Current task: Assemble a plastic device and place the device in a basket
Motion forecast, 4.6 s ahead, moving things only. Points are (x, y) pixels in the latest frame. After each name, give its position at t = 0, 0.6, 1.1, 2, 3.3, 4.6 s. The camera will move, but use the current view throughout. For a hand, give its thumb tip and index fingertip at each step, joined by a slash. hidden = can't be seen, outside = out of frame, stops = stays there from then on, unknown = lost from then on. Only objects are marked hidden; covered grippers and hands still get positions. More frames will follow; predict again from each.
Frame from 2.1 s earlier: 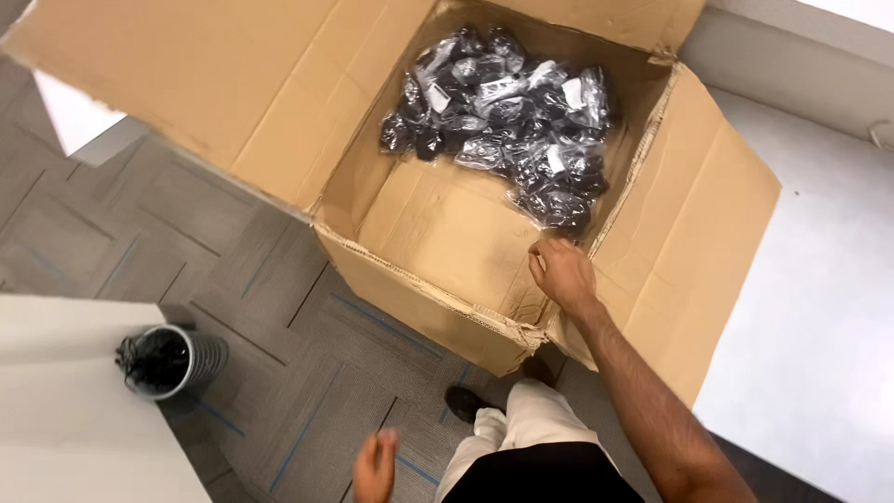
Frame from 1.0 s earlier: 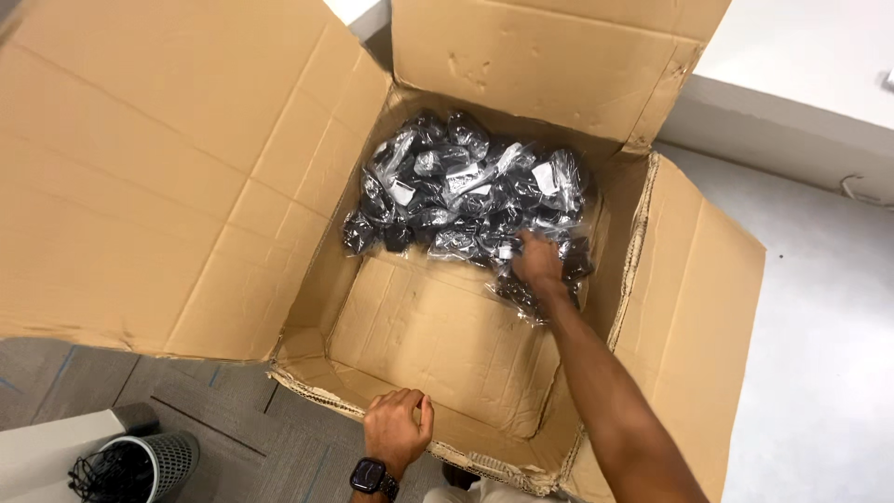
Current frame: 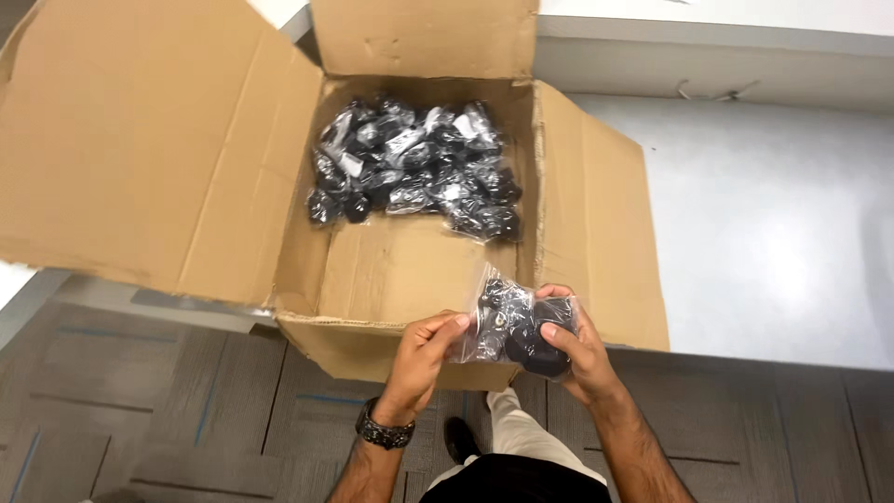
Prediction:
clear plastic zip bag: (514, 327) (662, 392) outside outside outside outside
black elastic strap mount: (542, 338) (691, 409) outside outside hidden hidden
small plastic-wrapped black part: (492, 314) (644, 378) outside hidden hidden hidden
left hand: (465, 318)/(480, 318) (623, 383)/(625, 387) outside outside outside outside
right hand: (541, 326)/(538, 292) (709, 397)/(687, 361) outside outside outside outside

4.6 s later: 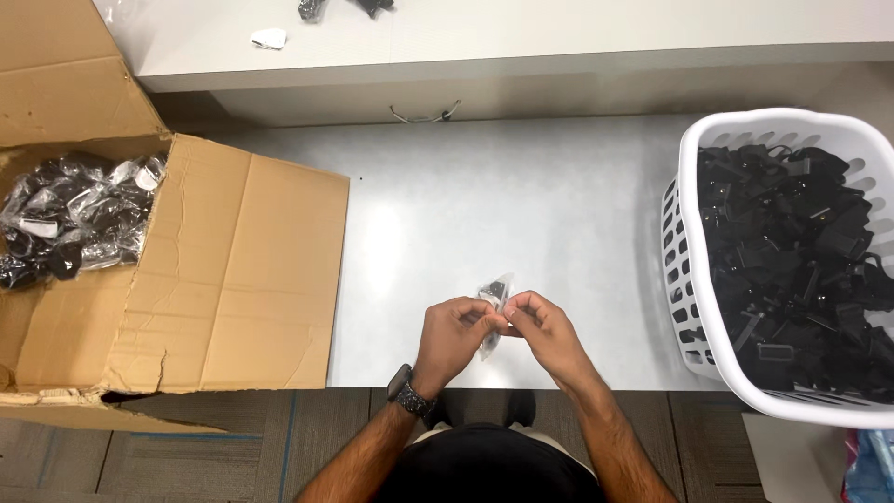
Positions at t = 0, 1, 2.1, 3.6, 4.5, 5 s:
clear plastic zip bag: (493, 310) (498, 290) (495, 308) (497, 308) (454, 302) (450, 297)
black elastic strap mount: hidden hidden hidden (473, 321) (455, 318) (454, 300)
small white paper leaflet: hidden hidden hidden (512, 314) (505, 305) (513, 291)
left hand: (507, 318)/(498, 319) (501, 298)/(494, 309) (507, 308)/(504, 315) (457, 310)/(477, 291) (439, 325)/(444, 318) (440, 319)/(446, 305)
right hand: (506, 311)/(499, 312) (506, 298)/(515, 307) (505, 314)/(504, 317) (528, 309)/(512, 292) (507, 302)/(506, 303) (511, 301)/(514, 292)

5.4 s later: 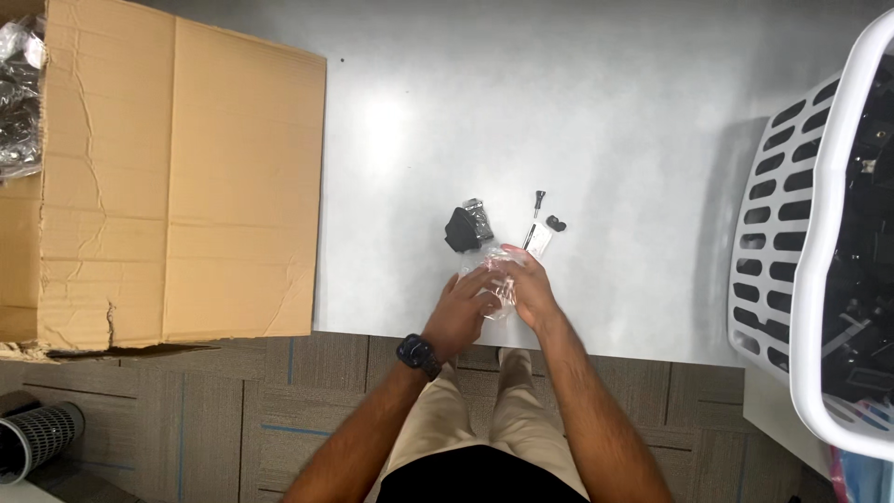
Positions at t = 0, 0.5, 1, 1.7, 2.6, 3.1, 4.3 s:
clear plastic zip bag: (492, 277) (402, 258) stops
black elastic strap mount: (462, 231) (462, 231) (461, 229) (551, 251) (534, 267) (520, 291) (507, 412)
left hand: (490, 310)/(495, 309) (375, 270)/(360, 264) (384, 270)/(363, 256) (496, 248)/(481, 225) (525, 269)/(533, 258) (533, 273)/(541, 263) (515, 346)/(526, 326)
right hand: (495, 261)/(501, 248) (503, 253)/(506, 241) (465, 245)/(475, 216) (550, 263)/(575, 247) (528, 287)/(527, 261) (526, 294)/(538, 263) (532, 398)/(543, 319)

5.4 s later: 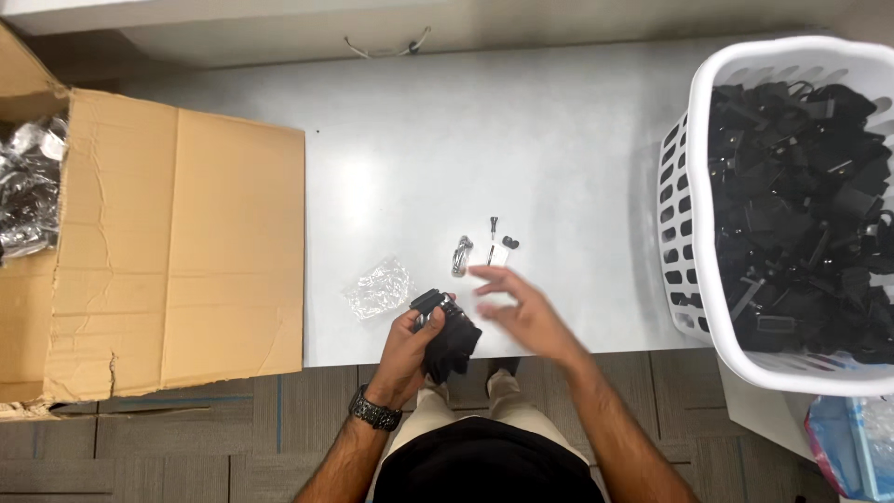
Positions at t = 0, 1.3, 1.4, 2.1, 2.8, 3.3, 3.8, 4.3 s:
black elastic strap mount: (447, 334) (438, 320) (438, 313) (430, 296) (436, 296) (433, 297) (428, 299) (420, 314)
small black mount adapter: (510, 242) (511, 237) (512, 250) (544, 283) (503, 293) (502, 314) (502, 310) (498, 324)
left hand: (447, 299)/(457, 309) (434, 304)/(445, 296) (436, 300)/(446, 290) (456, 297)/(456, 275) (470, 295)/(465, 285) (479, 302)/(469, 312) (474, 297)/(462, 319) (472, 325)/(457, 303)
right hand: (477, 306)/(475, 263) (514, 244)/(516, 238) (514, 257)/(517, 247) (547, 270)/(539, 254) (502, 305)/(498, 262) (499, 314)/(502, 284) (501, 312)/(507, 285) (500, 328)/(503, 307)

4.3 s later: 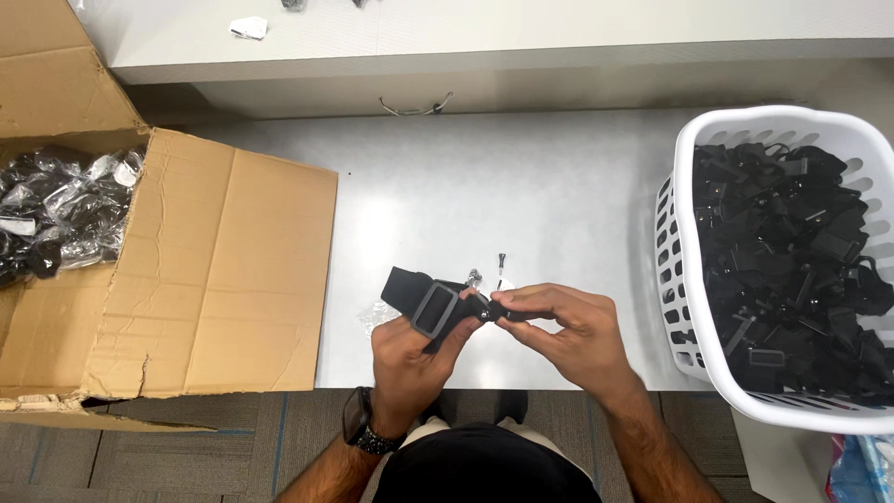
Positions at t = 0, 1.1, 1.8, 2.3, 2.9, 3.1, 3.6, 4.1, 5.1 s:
black elastic strap mount: (433, 307) (428, 313) (440, 296) (461, 329) (463, 318) (457, 317) (454, 333) (440, 351) (458, 335)
small black mount adapter: (497, 309) (489, 305) (479, 287) (466, 263) (478, 284) (470, 280) (461, 296) (433, 315) (448, 295)
black thumbscrew: (501, 263) (501, 263) (501, 263) (501, 263) (501, 263) (501, 263) (501, 263) (501, 263) (523, 259)
left hand: (477, 319)/(465, 299) (470, 318)/(451, 358) (459, 295)/(460, 296) (464, 277)/(485, 285) (461, 279)/(478, 313) (455, 282)/(479, 310) (454, 296)/(465, 317) (431, 317)/(446, 322) (444, 296)/(465, 296)
right hand: (501, 324)/(503, 305) (482, 314)/(494, 299) (471, 308)/(480, 273) (477, 296)/(483, 264) (467, 304)/(479, 273) (464, 294)/(471, 282) (457, 313)/(462, 286) (520, 276)/(516, 267) (537, 263)/(523, 262)

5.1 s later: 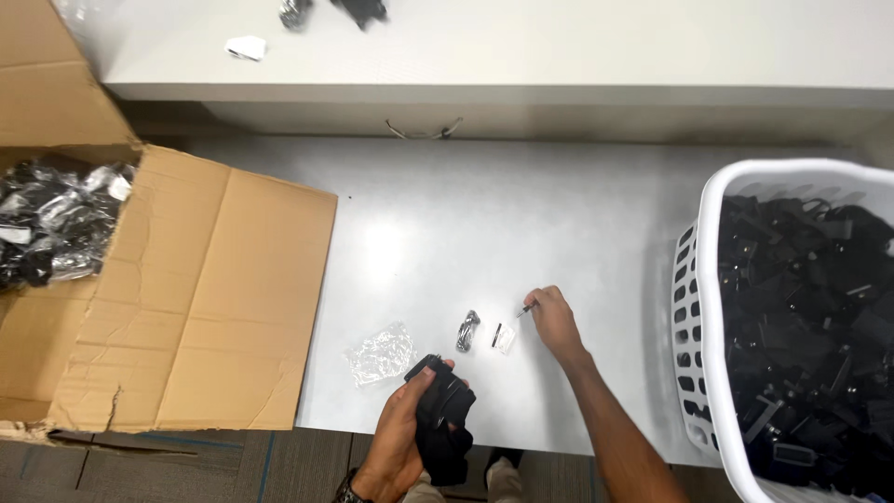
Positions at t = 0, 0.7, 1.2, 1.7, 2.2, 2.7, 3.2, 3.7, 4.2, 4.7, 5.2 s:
black elastic strap mount: (443, 412) (509, 418) (509, 446) (403, 429) (361, 426) (370, 408) (398, 395) (382, 394) (381, 412) (381, 437) (383, 421)
small black mount adapter: (434, 363) (494, 351) (496, 379) (413, 380) (392, 388) (412, 387) (433, 363) (427, 371) (424, 388) (415, 396) (419, 388)
black thumbscrew: (527, 307) (585, 424) (563, 455) (457, 438) (403, 443) (429, 425) (453, 397) (439, 393) (443, 402) (436, 418) (434, 411)
left hand: (430, 366)/(454, 364) (492, 363)/(515, 354) (496, 392)/(517, 377) (400, 394)/(425, 375) (374, 403)/(396, 386) (393, 402)/(417, 379) (422, 378)/(435, 358) (409, 388)/(439, 355) (408, 402)/(436, 369) (396, 419)/(430, 372) (408, 410)/(431, 368)
right hand: (542, 312)/(527, 309) (576, 418)/(576, 399) (549, 441)/(552, 427) (459, 423)/(449, 406) (427, 437)/(416, 419) (444, 426)/(436, 405) (465, 400)/(453, 382) (455, 393)/(455, 406) (454, 399)/(478, 414) (445, 420)/(454, 414) (431, 406)/(442, 396)

